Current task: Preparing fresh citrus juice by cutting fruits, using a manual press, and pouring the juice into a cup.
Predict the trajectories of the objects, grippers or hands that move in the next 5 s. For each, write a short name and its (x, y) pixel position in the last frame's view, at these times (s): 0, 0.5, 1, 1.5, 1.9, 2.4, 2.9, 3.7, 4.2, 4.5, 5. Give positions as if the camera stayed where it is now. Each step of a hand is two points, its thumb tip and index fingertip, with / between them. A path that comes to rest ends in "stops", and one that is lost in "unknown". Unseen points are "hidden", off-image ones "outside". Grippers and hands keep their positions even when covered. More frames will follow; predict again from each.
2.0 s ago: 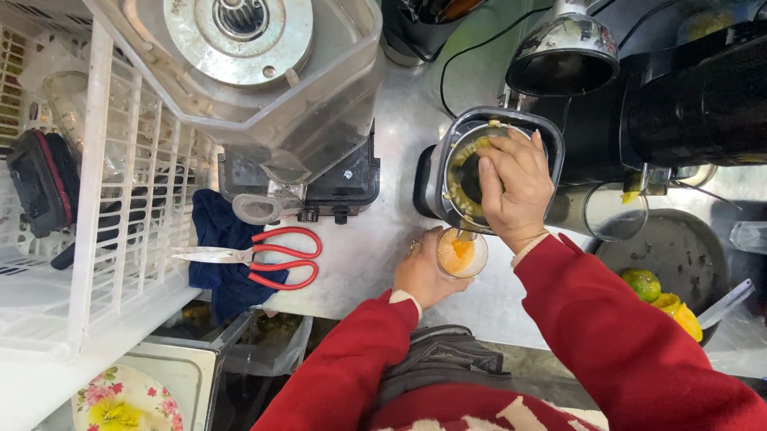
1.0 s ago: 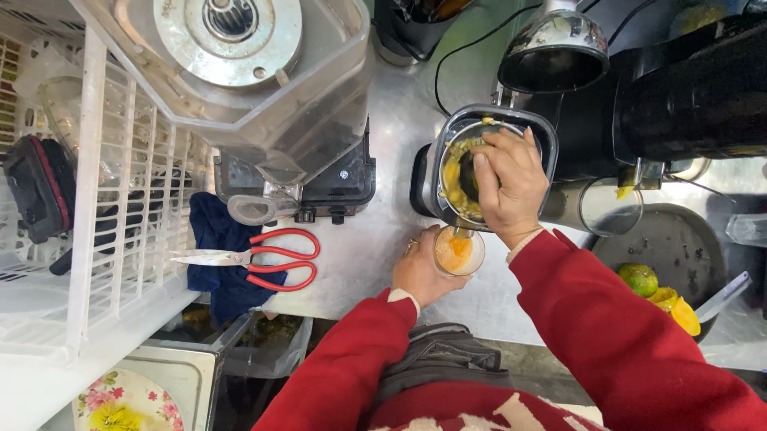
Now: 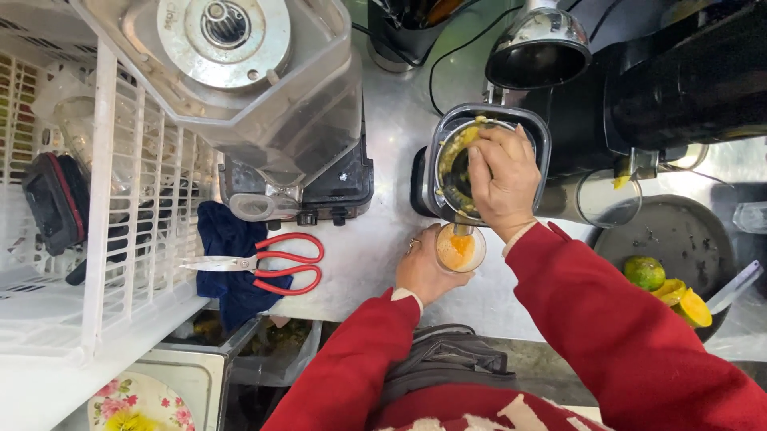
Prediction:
green citrus half: (470, 171) (474, 170) (489, 165) (613, 275) (682, 335) (682, 335) (621, 317) (350, 319) (278, 334) stops
bunch of squeezed citrus peels: (665, 289) (665, 289) (665, 289) (665, 289) (665, 289) (665, 289) (665, 289) (665, 289) (665, 289) (638, 271) (662, 319)
left hand: (471, 277)/(438, 226) (472, 277)/(439, 226) (477, 275)/(445, 225) (482, 275)/(430, 222) (503, 280)/(439, 236) (500, 285)/(434, 246) (476, 300)/(412, 270) outside (412, 414)/(394, 423) (460, 412)/(439, 405) outside/(443, 430)
right hand: (471, 146)/(468, 146) (472, 143)/(471, 143) (474, 161)/(478, 148) (708, 304)/(704, 301) (757, 320)/(755, 328) (709, 321)/(721, 321) (639, 326)/(653, 309) (407, 386)/(402, 338) (688, 316)/(711, 269) (644, 296)/(640, 256) (663, 326)/(662, 303)

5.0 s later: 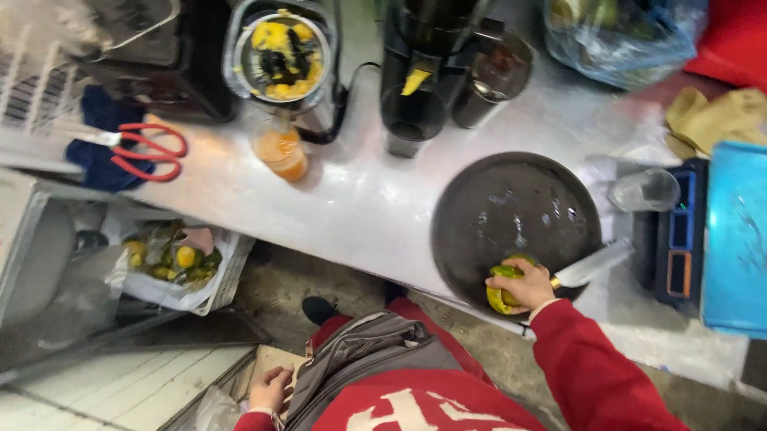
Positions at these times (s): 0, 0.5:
bunch of squeezed citrus peels: (508, 286) (415, 256)
left hand: (294, 365)/(288, 364) (277, 370)/(273, 375)
right hand: (493, 283)/(509, 268) (383, 258)/(384, 239)

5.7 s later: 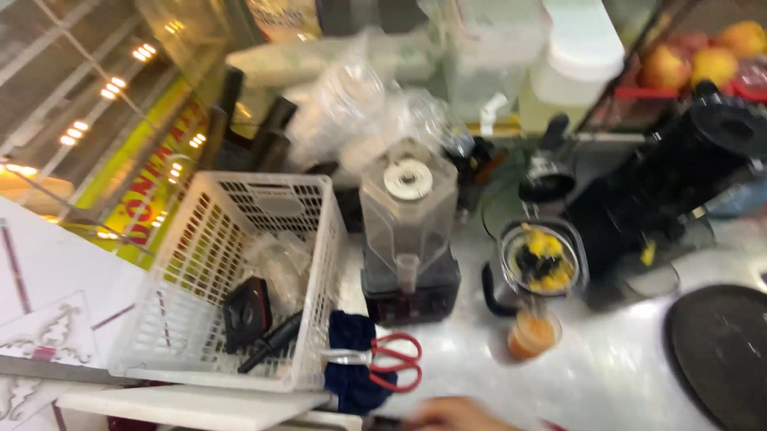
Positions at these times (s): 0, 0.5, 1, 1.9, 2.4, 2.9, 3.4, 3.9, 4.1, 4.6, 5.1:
clear plastic cup: hidden hidden hidden hidden hidden hidden (424, 40) (721, 325) (685, 397) (667, 386) hidden

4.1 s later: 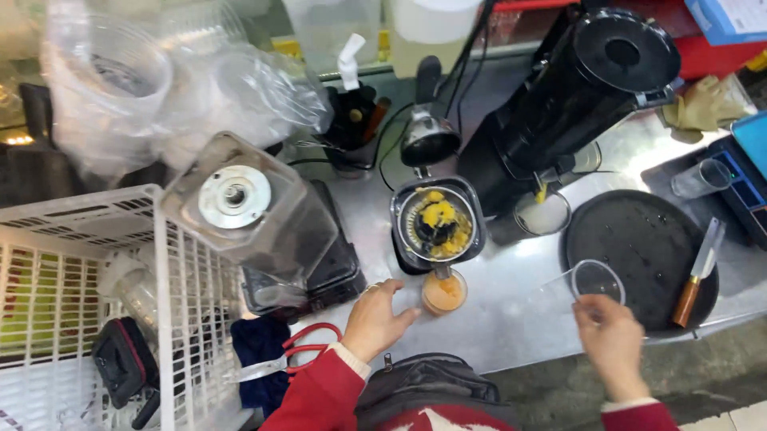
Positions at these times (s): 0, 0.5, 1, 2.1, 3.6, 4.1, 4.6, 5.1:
clear drinking glass: (443, 292) (441, 292) (441, 296) (440, 311) (394, 127) (414, 121) stops
left hand: (414, 311)/(399, 287) (459, 328)/(419, 278) (461, 317)/(417, 275) (454, 337)/(427, 294) (423, 151)/(377, 113) (438, 144)/(398, 109) stops
right hand: (573, 308)/(576, 301) (548, 289)/(553, 272) (486, 224)/(481, 212) (420, 78)/(426, 38) (433, 62)/(436, 53) (423, 72)/(423, 65) stops

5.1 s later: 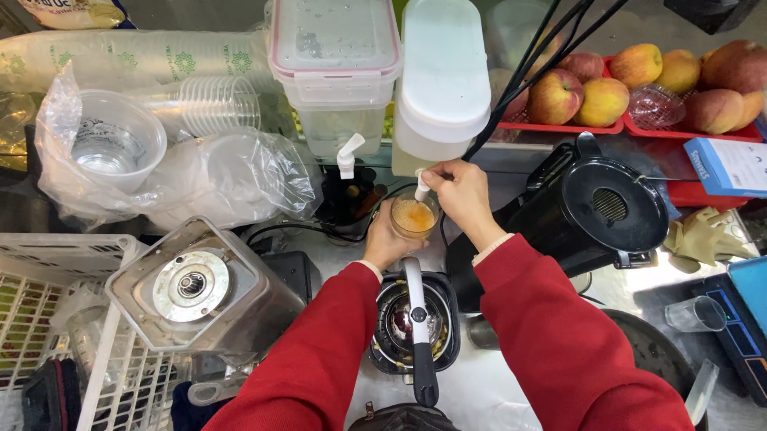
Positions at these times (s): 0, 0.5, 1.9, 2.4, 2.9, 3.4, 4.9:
clear drinking glass: (413, 214) (411, 215) (412, 216) (413, 215) (414, 214) (412, 211) (537, 344)
white dispenser tap: (423, 184) (422, 184) (423, 184) (422, 184) (423, 184) (422, 183) (439, 200)
left hand: (431, 245)/(400, 201) (429, 244)/(398, 200) (429, 245)/(399, 200) (431, 245)/(401, 199) (431, 243)/(401, 198) (432, 242)/(399, 196) outside/(536, 287)
right hand: (422, 172)/(424, 174) (422, 171)/(424, 173) (423, 174)/(425, 175) (423, 174)/(425, 175) (422, 174)/(424, 176) (422, 176)/(425, 175) (513, 392)/(581, 314)

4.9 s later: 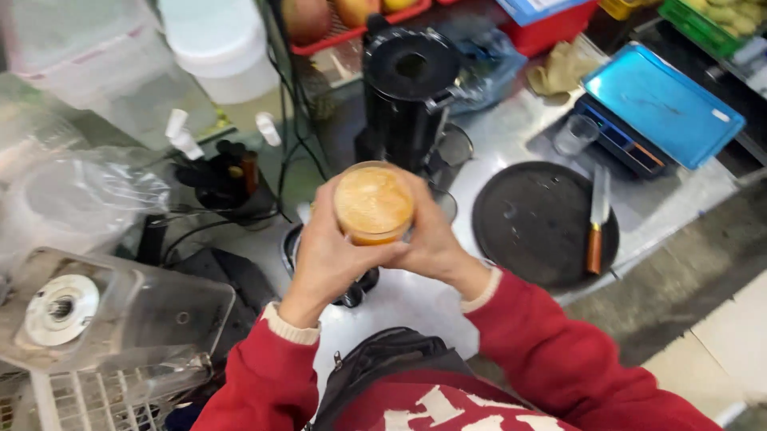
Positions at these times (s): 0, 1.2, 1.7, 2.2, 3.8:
clear drinking glass: (374, 206) (546, 287) (537, 276) (527, 276) (514, 278)
clear plastic cup: hidden (495, 274) (487, 275) (479, 281) (474, 288)
left hand: (418, 252)/(353, 161) (501, 307)/(490, 249) (494, 305)/(481, 249) (487, 311)/(470, 257) (487, 323)/(461, 259)
right hand: (380, 254)/(404, 166) (536, 320)/(562, 260) (550, 314)/(545, 248) (544, 307)/(526, 249) (545, 290)/(494, 256)

